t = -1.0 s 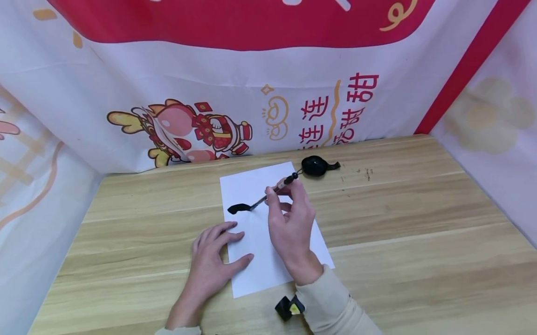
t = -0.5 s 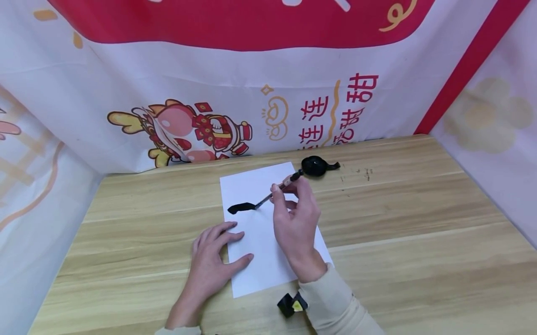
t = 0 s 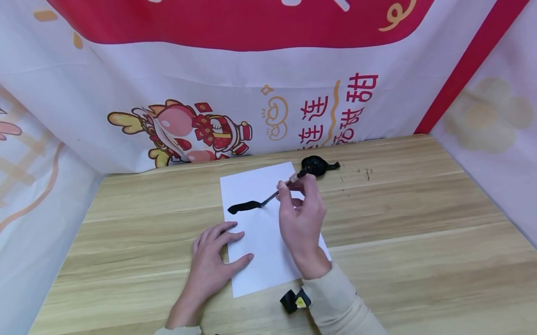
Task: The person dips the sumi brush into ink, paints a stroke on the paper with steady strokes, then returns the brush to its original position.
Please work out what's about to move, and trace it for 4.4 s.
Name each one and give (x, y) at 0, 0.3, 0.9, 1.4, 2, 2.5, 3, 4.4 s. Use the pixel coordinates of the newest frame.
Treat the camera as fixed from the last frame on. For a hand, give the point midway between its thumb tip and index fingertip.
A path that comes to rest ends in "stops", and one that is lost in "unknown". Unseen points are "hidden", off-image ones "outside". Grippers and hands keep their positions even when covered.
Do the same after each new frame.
dark sumi brush with hanging loop: (283, 188) (287, 186) (292, 185) (300, 183) (312, 179) (317, 178) (321, 177) (324, 176)
right hand: (280, 181) (284, 179) (291, 178) (296, 176) (307, 174) (313, 172) (316, 171) (320, 170)

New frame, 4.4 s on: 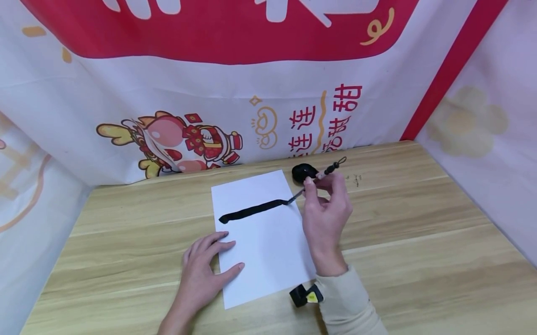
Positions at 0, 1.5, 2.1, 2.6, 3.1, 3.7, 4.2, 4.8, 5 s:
dark sumi brush with hanging loop: (312, 183) (314, 183) (316, 182) (317, 183) (315, 183) (318, 182) (335, 175) (362, 174) (360, 177)
left hand: (236, 254) (236, 254) (236, 254) (236, 253) (236, 253) (236, 253) (235, 253) (200, 222) (189, 216)
right hand: (308, 178) (309, 177) (311, 177) (312, 176) (310, 176) (313, 177) (335, 167) (350, 171) (350, 176)

